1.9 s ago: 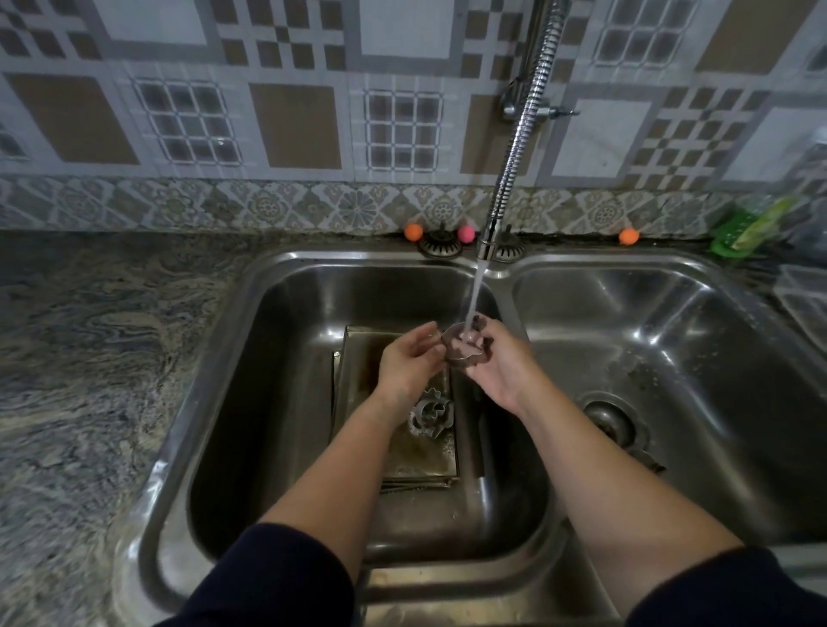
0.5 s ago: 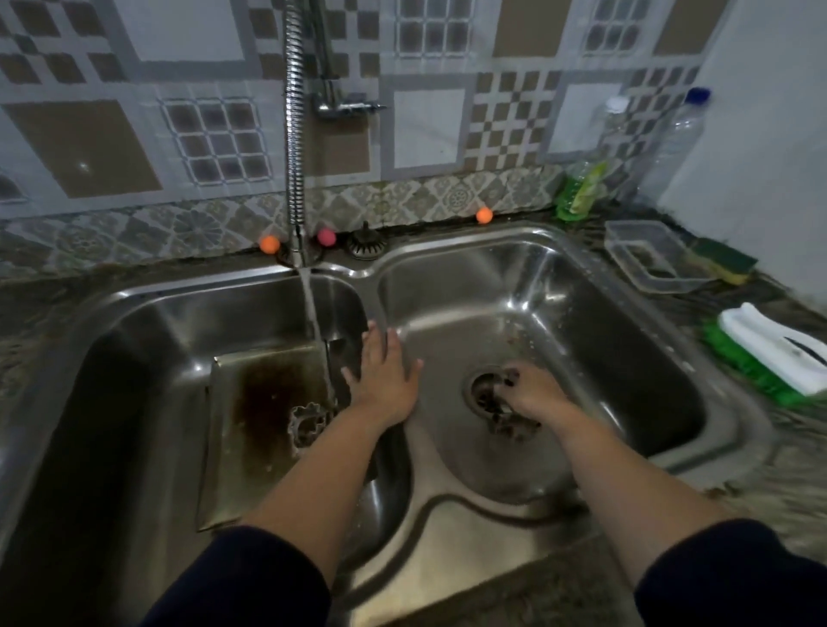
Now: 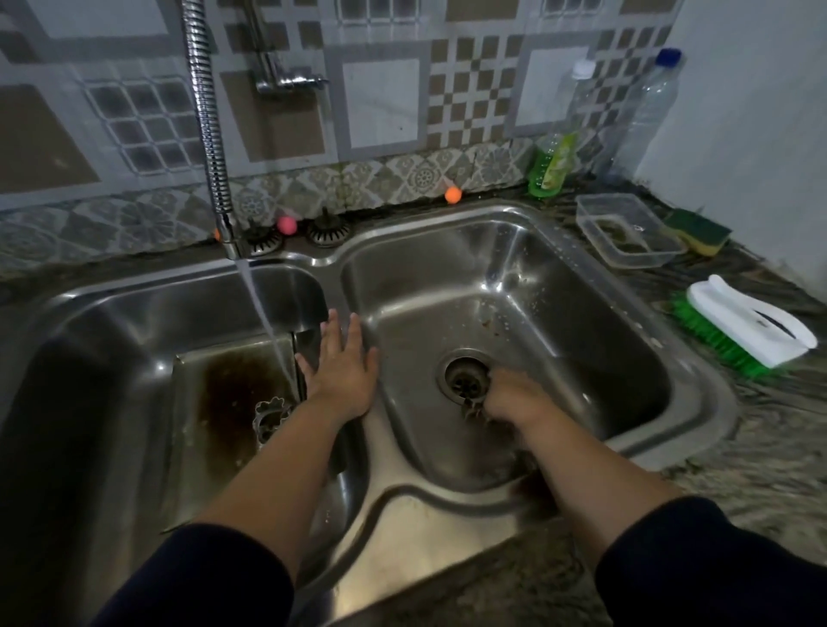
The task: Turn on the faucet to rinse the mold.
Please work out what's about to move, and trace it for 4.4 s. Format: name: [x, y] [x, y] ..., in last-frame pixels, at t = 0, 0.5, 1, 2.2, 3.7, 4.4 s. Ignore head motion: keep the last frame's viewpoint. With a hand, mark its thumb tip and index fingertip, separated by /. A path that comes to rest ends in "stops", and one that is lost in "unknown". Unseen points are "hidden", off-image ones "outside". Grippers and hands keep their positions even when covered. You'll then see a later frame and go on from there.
rounded metal cookie cutter: [478, 408] [467, 410] [454, 412] stops
round metal ring cutter: [274, 419] [271, 418] [268, 417] [262, 345] [258, 349] [447, 341]
left hand: [374, 345]/[352, 310] [298, 386]/[297, 357] [262, 443]/[259, 395] [277, 360]/[245, 321] [257, 358]/[248, 326] [384, 354]/[360, 320]
right hand: [476, 414]/[486, 385] [337, 365]/[340, 335] [284, 416]/[271, 395] [288, 342]/[274, 330] [253, 329]/[265, 322] [432, 358]/[448, 321]

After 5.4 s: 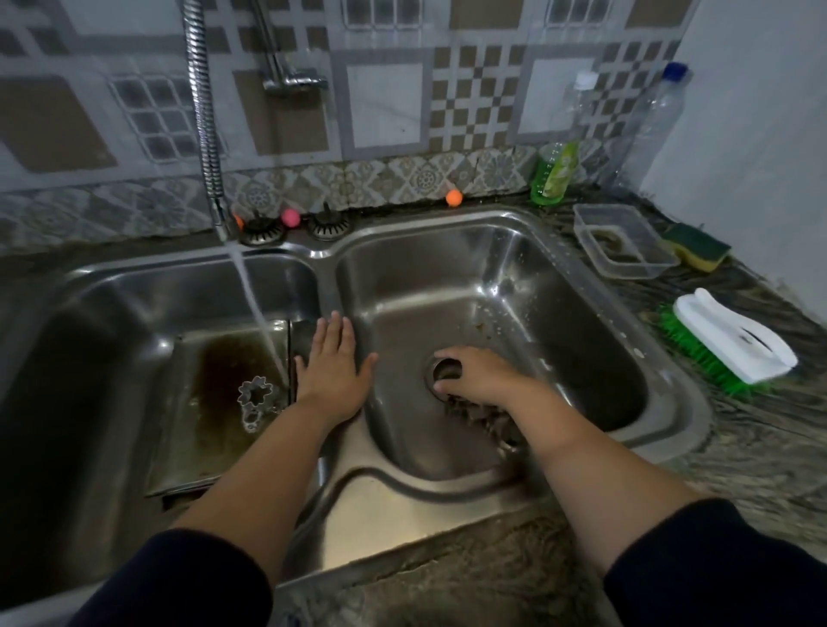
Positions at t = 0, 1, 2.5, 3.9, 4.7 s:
flower-shaped metal cookie cutter: [257, 393] [255, 385] [252, 337] [529, 406] [513, 415]
left hand: [374, 349]/[344, 314] [243, 401]/[252, 373] [257, 357]/[242, 321] [376, 341]/[335, 306] [280, 385]/[267, 357]
right hand: [433, 385]/[435, 349] [254, 394]/[256, 366] [269, 342]/[267, 314] [522, 415]/[520, 403] [297, 359]/[298, 329]

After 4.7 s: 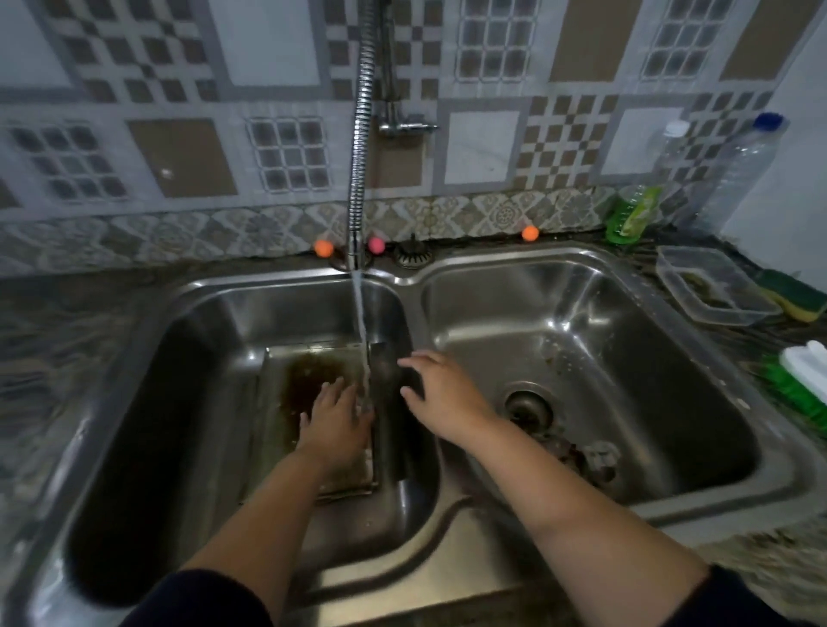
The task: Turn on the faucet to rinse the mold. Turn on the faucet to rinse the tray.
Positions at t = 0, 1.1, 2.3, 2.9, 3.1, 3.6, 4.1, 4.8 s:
butterfly-shaped metal cookie cutter: hidden [367, 369] [376, 345] [385, 343] [442, 343] [608, 436] [612, 436] [618, 436]
left hand: [370, 406]/[355, 377] [361, 381]/[363, 356] [347, 344]/[372, 344] [367, 325]/[381, 317] [404, 323]/[410, 313] [473, 370]/[438, 333] [471, 371]/[436, 332] [345, 425]/[331, 392]
right hand: [401, 383]/[398, 353] [380, 360]/[371, 351] [373, 365]/[379, 318] [385, 363]/[395, 303] [435, 363]/[455, 313] [611, 457]/[619, 430] [616, 454]/[619, 389] [361, 420]/[360, 401]

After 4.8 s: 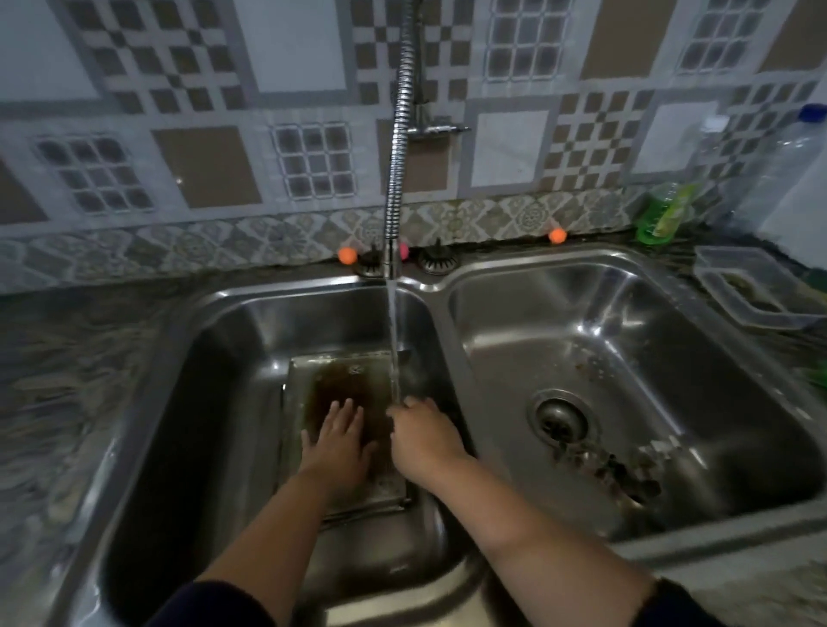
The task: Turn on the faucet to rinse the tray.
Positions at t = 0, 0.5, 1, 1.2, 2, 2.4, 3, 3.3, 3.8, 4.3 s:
stained metal baking tray: [344, 432] [344, 432] [344, 432] [342, 430] [334, 426] [339, 410] [401, 404] [397, 398] [343, 352] [356, 418]
left hand: [375, 437]/[359, 403] [304, 458]/[310, 404] [280, 439]/[282, 427] [264, 466]/[269, 466] [281, 435]/[293, 440] [309, 398]/[314, 397] [412, 364]/[399, 333] [375, 302]/[370, 280] [332, 316]/[351, 322] [284, 405]/[313, 402]
right hand: [394, 434]/[391, 413] [399, 432]/[403, 418] [395, 439]/[388, 434] [383, 469]/[385, 442] [336, 498]/[318, 489] [329, 382]/[319, 394] [424, 366]/[406, 356] [423, 365]/[402, 357] [352, 315]/[323, 310] [344, 413]/[354, 378]

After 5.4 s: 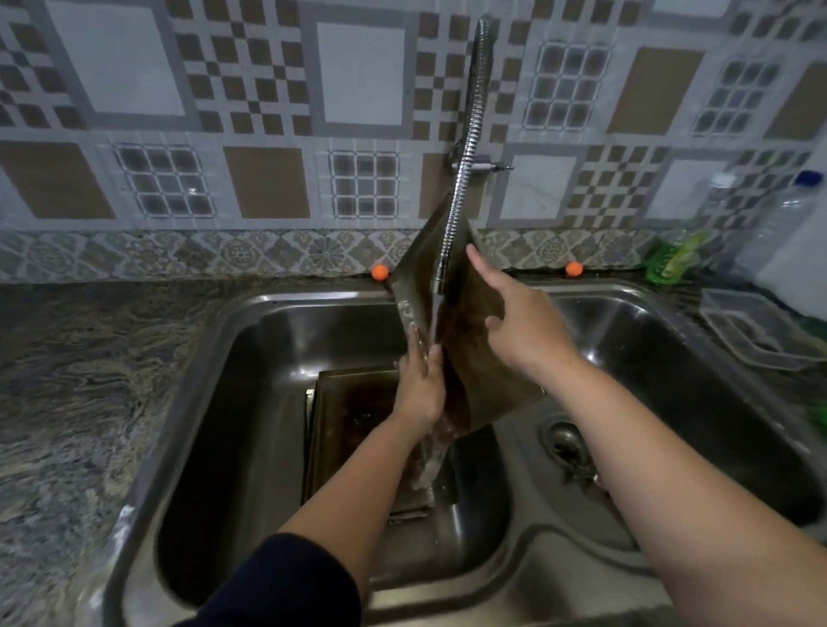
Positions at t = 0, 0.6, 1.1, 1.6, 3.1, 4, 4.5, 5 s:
stained metal baking tray: [465, 323] [605, 342] [595, 399] [582, 405] [570, 422] stops
stained metal baking tray: [364, 433] [364, 433] [364, 433] [364, 433] [372, 429] [406, 397] [392, 361] [442, 372]
left hand: [442, 336]/[420, 318] [522, 380]/[489, 354] [525, 383]/[486, 347] [523, 385]/[485, 346] [398, 434]/[385, 402] [331, 374]/[350, 375] [376, 366]/[378, 344] [456, 351]/[452, 322]
right hand: [490, 313]/[469, 235] [621, 348]/[652, 297] [608, 415]/[651, 396] [568, 431]/[598, 403] [418, 412]/[423, 388] [460, 380]/[463, 339] [466, 285]/[414, 309] [484, 322]/[447, 342]

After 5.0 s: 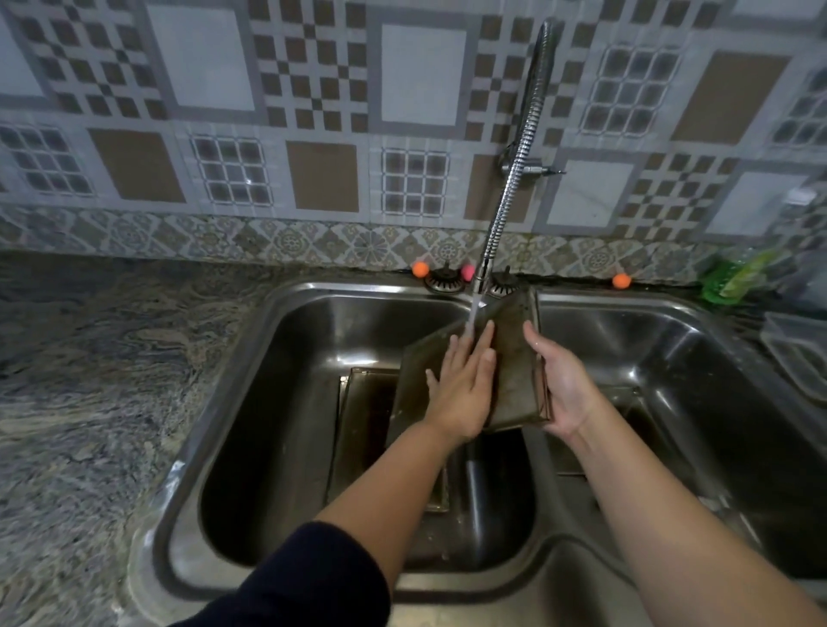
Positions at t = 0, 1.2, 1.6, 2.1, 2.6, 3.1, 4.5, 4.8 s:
stained metal baking tray: [476, 371] [322, 406] [392, 417] [462, 393] [537, 317] [640, 388] [599, 417] [599, 417]
left hand: [492, 352]/[490, 323] [288, 383]/[298, 366] [328, 421]/[327, 380] [433, 404]/[392, 354] [505, 379]/[497, 359] [553, 393]/[525, 360] [438, 436]/[427, 402] [359, 454]/[347, 412]
right hand: [522, 325]/[483, 342] [303, 447]/[291, 413] [424, 399]/[429, 375] [491, 393]/[500, 335] [583, 331]/[573, 261] [664, 400]/[712, 374] [445, 417]/[441, 399] [440, 457]/[438, 442]

